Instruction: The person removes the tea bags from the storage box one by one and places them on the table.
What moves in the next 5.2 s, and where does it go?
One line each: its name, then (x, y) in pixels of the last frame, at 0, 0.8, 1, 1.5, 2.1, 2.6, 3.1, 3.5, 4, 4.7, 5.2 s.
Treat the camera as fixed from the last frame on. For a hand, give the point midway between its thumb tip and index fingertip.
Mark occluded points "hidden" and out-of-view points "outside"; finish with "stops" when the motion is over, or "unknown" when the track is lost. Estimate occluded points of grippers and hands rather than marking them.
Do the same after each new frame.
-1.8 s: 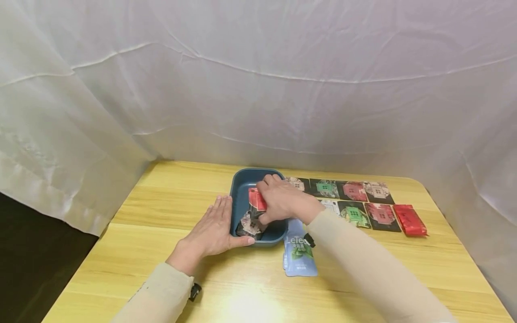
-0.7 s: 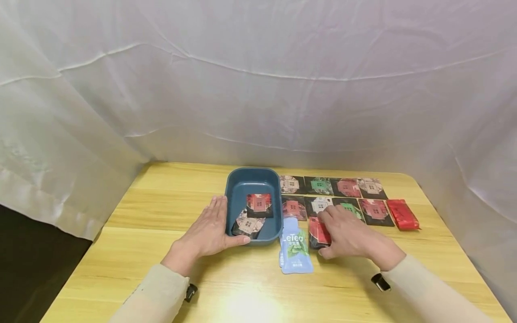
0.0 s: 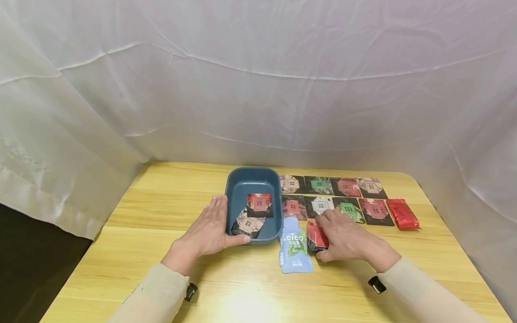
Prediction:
pinkish red and black tea bag: (258, 205) (258, 205) (258, 205) (258, 205) (253, 203) (252, 203) (252, 202) (252, 201) (246, 199) (259, 202) (286, 209)
right hand: (319, 238) (319, 235) (318, 232) (281, 201) (259, 206) (260, 213) (259, 209) (258, 208) (253, 203) (265, 207) (291, 214)

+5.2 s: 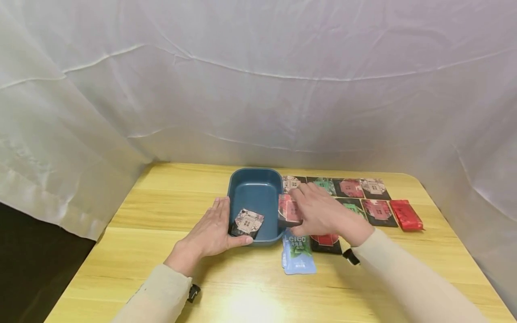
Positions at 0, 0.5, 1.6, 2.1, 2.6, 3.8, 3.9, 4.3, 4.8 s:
pinkish red and black tea bag: (289, 211) (336, 224) (353, 239) (358, 239) stops
right hand: (294, 215) (338, 226) (352, 237) (323, 212) (268, 210) (252, 214) stops

